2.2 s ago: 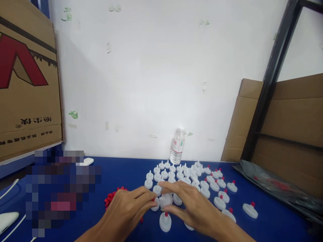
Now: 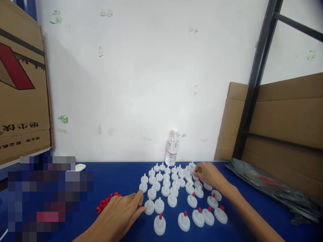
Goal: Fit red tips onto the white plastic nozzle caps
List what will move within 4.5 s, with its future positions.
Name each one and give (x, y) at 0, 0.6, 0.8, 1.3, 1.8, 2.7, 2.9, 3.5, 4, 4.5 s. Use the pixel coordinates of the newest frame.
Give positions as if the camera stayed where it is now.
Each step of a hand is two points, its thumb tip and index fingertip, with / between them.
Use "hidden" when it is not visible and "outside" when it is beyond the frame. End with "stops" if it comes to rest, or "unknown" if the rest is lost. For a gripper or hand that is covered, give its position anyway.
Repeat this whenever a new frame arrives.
white plastic nozzle cap: hidden hidden (199, 167) (197, 164) (161, 196) (158, 203) (157, 204) (163, 192) (195, 161) hidden
small red tip: hidden hidden hidden hidden (149, 199) (150, 200) (148, 201) (156, 191) (189, 155) hidden
left hand: (141, 205)/(137, 211) (140, 201)/(142, 206) (138, 201)/(143, 206) (137, 199)/(142, 202) (147, 202)/(153, 200) (147, 202)/(154, 199) (148, 204)/(153, 203) (139, 189)/(143, 184) (108, 177)/(109, 181) (99, 182)/(106, 180)
right hand: (196, 173)/(196, 174) (196, 161)/(200, 172) (196, 160)/(196, 167) (192, 159)/(192, 162) (165, 204)/(155, 190) (162, 210)/(154, 195) (161, 213)/(154, 198) (166, 196)/(158, 198) (191, 158)/(187, 159) (192, 161)/(193, 171)

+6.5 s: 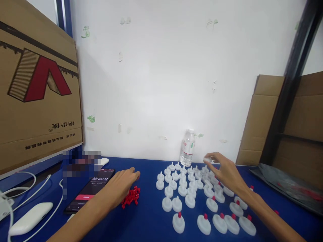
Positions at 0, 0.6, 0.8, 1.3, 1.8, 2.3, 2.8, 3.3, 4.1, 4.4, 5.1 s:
white plastic nozzle cap: (210, 161) (178, 194) (177, 196) (177, 200) (197, 170) (206, 168) (202, 189) (200, 194) stops
small red tip: hidden hidden hidden (170, 197) (190, 166) (199, 166) (202, 184) (202, 188) stops
white plastic nozzle cap: hidden hidden hidden hidden hidden hidden hidden (213, 178) (215, 176) (204, 176) (180, 193)
left hand: (128, 181)/(135, 184) (158, 196)/(172, 195) (163, 199)/(175, 197) (168, 198)/(168, 211) (148, 173)/(149, 178) (143, 180)/(140, 187) (143, 186)/(138, 191) (141, 187)/(138, 190) (150, 179)/(150, 180) (155, 180)/(156, 181) (167, 200)/(175, 202)
right hand: (205, 161)/(206, 159) (182, 202)/(175, 192) (182, 206)/(175, 198) (185, 206)/(179, 212) (200, 176)/(187, 172) (203, 170)/(195, 159) (200, 183)/(201, 187) (207, 175)/(214, 184) (212, 174)/(214, 176) (198, 176)/(194, 174) (182, 198)/(173, 188)

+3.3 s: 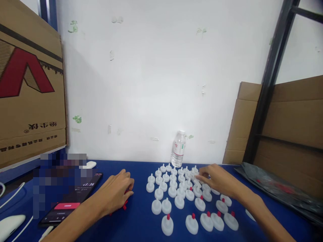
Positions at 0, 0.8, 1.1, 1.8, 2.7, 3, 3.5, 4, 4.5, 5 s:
white plastic nozzle cap: (201, 178) (203, 176) (193, 176) (169, 195) (168, 206) (168, 207) (165, 209) (197, 168) (211, 197) (209, 201)
small red tip: hidden (137, 180) hidden hidden (159, 204) (160, 204) (179, 180) (191, 166) (208, 190) (210, 194)
left hand: (130, 191)/(127, 195) (140, 182)/(140, 184) (145, 183)/(146, 184) (155, 203)/(164, 205) (158, 204)/(164, 203) (158, 205)/(160, 214) (160, 208)/(159, 221) (131, 184)/(131, 188) (129, 190)/(127, 196) (130, 190)/(127, 197)
right hand: (196, 176)/(202, 184) (201, 174)/(203, 177) (187, 176)/(184, 175) (171, 200)/(162, 190) (168, 213)/(166, 196) (169, 215)/(166, 205) (169, 214)/(162, 207) (192, 165)/(192, 163) (209, 196)/(210, 193) (199, 192)/(199, 192)

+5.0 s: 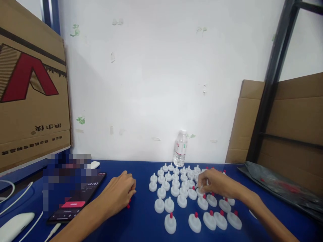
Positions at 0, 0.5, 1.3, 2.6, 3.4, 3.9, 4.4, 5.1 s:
white plastic nozzle cap: (201, 190) (191, 175) (171, 201) (170, 206) (169, 210) (181, 179) (203, 177) (201, 193)
small red tip: hidden hidden (164, 199) hidden hidden (174, 176) (197, 173) (203, 188)
left hand: (133, 189)/(130, 196) (144, 184)/(147, 187) (161, 201)/(166, 204) (164, 199)/(159, 218) (169, 199)/(161, 223) (145, 178)/(144, 188) (129, 179)/(125, 187) (130, 188)/(130, 193)
right hand: (202, 192)/(202, 191) (188, 174)/(185, 173) (169, 210)/(166, 192) (176, 214)/(163, 206) (168, 222)/(164, 198) (180, 183)/(175, 174) (195, 174)/(199, 178) (204, 186)/(197, 182)

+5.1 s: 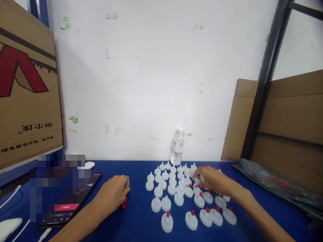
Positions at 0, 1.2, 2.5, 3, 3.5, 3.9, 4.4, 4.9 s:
white plastic nozzle cap: (197, 181) (182, 180) (166, 202) (167, 201) (196, 167) (196, 182) stops
small red tip: hidden hidden (157, 198) (159, 199) (190, 163) (197, 177) hidden hidden
white plastic nozzle cap: hidden hidden hidden hidden hidden hidden (194, 175) (174, 188)
small red tip: hidden hidden hidden hidden (141, 202) (144, 198) (146, 193) (153, 194)
left hand: (126, 188)/(126, 193) (128, 190)/(131, 194) (159, 202)/(162, 203) (161, 201)/(161, 208) (139, 203)/(140, 204) (144, 204)/(147, 203) (146, 196)/(149, 197) (154, 195)/(159, 189)
right hand: (200, 184)/(194, 180) (182, 185)/(180, 177) (167, 212)/(167, 199) (171, 210)/(166, 202) (192, 165)/(192, 164) (196, 180)/(198, 181) (193, 171)/(190, 173) (175, 195)/(167, 178)

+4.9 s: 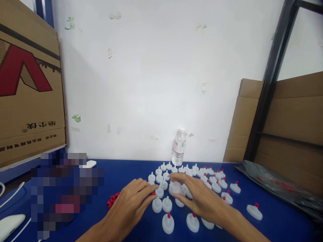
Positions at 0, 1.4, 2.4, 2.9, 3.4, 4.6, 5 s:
white plastic nozzle cap: (175, 188) (165, 200) (195, 176) stops
white plastic nozzle cap: hidden hidden hidden (198, 170) (184, 175) (167, 202) (168, 198)
small red tip: hidden hidden hidden (137, 183) (154, 191) hidden (161, 197)
left hand: (155, 195)/(160, 189) (159, 198)/(160, 207) (132, 190)/(128, 196) (135, 186)/(136, 188) (150, 191)/(153, 194) (157, 198)/(158, 210) (159, 197)/(163, 201)
right hand: (176, 196)/(169, 178) (174, 204)/(155, 199) (191, 171)/(201, 185) (196, 166)/(205, 181) (183, 177)/(177, 170) (172, 208)/(161, 197) (174, 203)/(163, 202)

